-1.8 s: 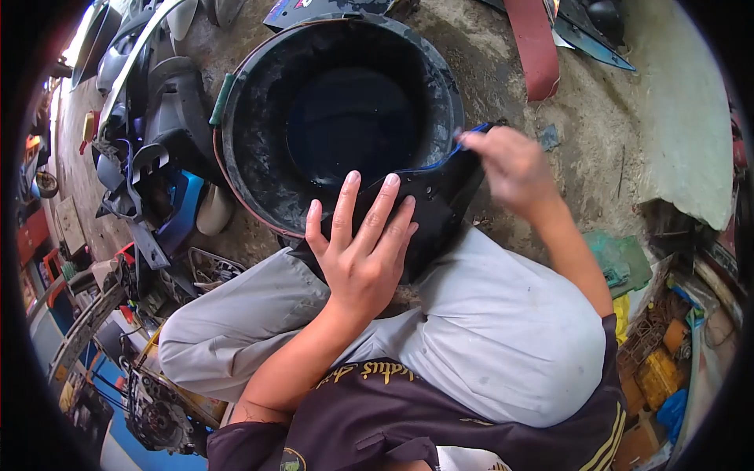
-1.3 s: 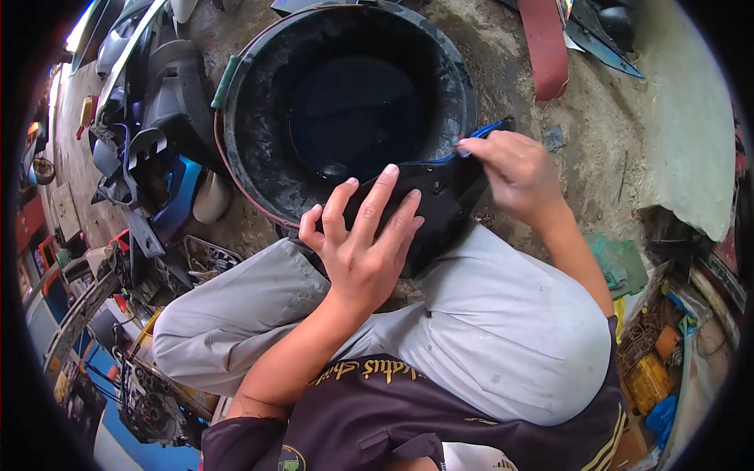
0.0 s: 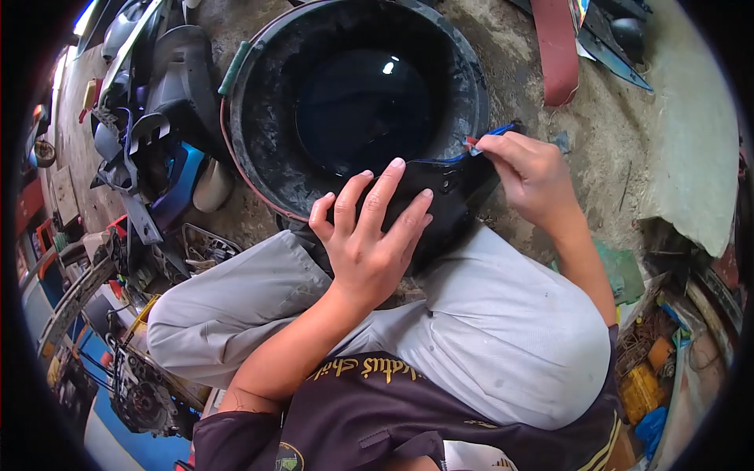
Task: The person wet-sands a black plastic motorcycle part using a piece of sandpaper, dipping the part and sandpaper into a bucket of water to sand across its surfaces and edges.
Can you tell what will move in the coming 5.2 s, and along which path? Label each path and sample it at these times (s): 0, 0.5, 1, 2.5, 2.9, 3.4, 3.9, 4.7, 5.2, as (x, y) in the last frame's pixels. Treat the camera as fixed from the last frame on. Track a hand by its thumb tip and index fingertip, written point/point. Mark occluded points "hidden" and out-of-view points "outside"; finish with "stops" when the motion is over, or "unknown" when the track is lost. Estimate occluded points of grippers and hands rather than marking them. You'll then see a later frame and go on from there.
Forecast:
black plastic motorcycle panel with blue edge: (436, 208) (438, 207) (437, 207) (435, 208) (438, 208) (440, 215) (423, 240) (423, 215) (431, 302)
small folded piece of red sandpaper: (474, 146) (471, 145) (439, 157) (445, 154) (458, 150) (502, 151) (529, 154) (533, 143) (591, 177)
left hand: (418, 218)/(423, 198) (418, 216)/(424, 196) (417, 209)/(422, 194) (416, 209)/(422, 194) (415, 210)/(422, 195) (420, 217)/(422, 187) (428, 174)/(423, 166) (444, 156)/(421, 136) (430, 280)/(387, 278)
right hand: (487, 155)/(479, 142) (488, 153)/(480, 141) (455, 171)/(447, 158) (464, 159)/(456, 151) (464, 161)/(458, 151) (517, 164)/(509, 154) (538, 167)/(534, 156) (539, 156)/(537, 145) (589, 190)/(588, 172)

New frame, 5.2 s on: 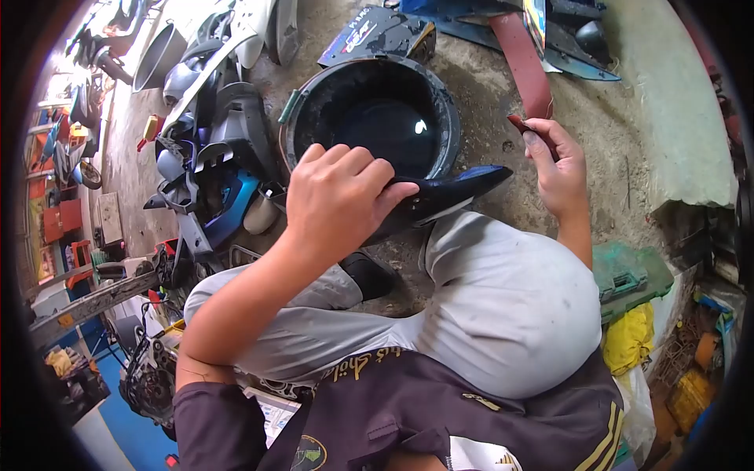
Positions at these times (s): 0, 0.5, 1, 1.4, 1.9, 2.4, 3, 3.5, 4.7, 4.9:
black plastic motorcycle panel with blue edge: (410, 207) (375, 137) (415, 140) (387, 125) (391, 132) (383, 137) stops
small folded piece of red sandpaper: (522, 125) (510, 80) (474, 77) (435, 90) (389, 92) (388, 108) (387, 113) (386, 118) (376, 124) (380, 123)
left hand: (407, 191)/(376, 183) (355, 150)/(335, 143) (426, 136)/(408, 134) (372, 128)/(362, 127) (385, 150)/(376, 144) (374, 162)/(371, 144) (369, 167)/(364, 155) (360, 172)/(367, 160) stops
right hand: (524, 134)/(520, 124) (519, 95)/(511, 87) (482, 85)/(478, 75) (448, 96)/(441, 87) (398, 96)/(393, 89) (399, 117)/(391, 109) (400, 121)/(390, 111) (399, 124)/(388, 116) (389, 130)/(377, 122) (395, 128)/(383, 120)

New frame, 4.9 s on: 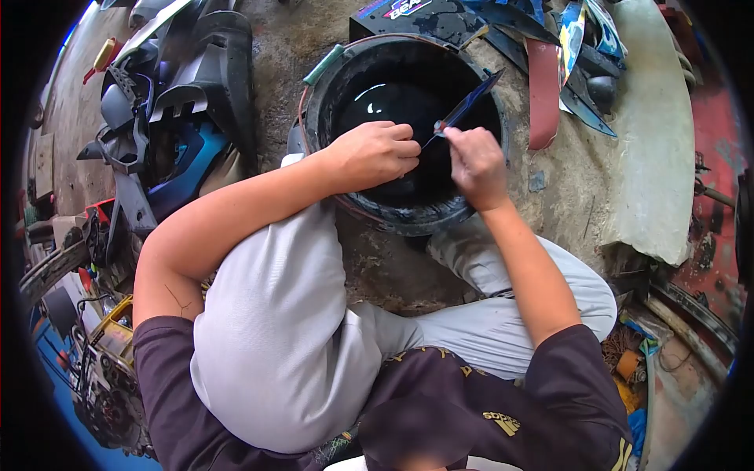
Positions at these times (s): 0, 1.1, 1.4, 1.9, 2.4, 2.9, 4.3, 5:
black plastic motorcycle panel with blue edge: (431, 146) (430, 138) (428, 136) (424, 133) (427, 122) (424, 129) (543, 116) (561, 191)
small folded piece of red sandpaper: (441, 128) (448, 116) (441, 117) (439, 111) (446, 104) (444, 104) (639, 180) (648, 169)
left hand: (393, 176)/(410, 162) (388, 171)/(404, 157) (388, 169)/(404, 155) (380, 158)/(397, 145) (379, 156)/(396, 142) (380, 157)/(398, 145) (511, 58)/(557, 31) (494, 147)/(509, 96)
right hand: (453, 140)/(448, 128) (459, 125)/(456, 113) (456, 132)/(448, 116) (453, 127)/(444, 110) (454, 123)/(448, 105) (449, 121)/(446, 112) (638, 198)/(633, 180) (646, 194)/(652, 180)

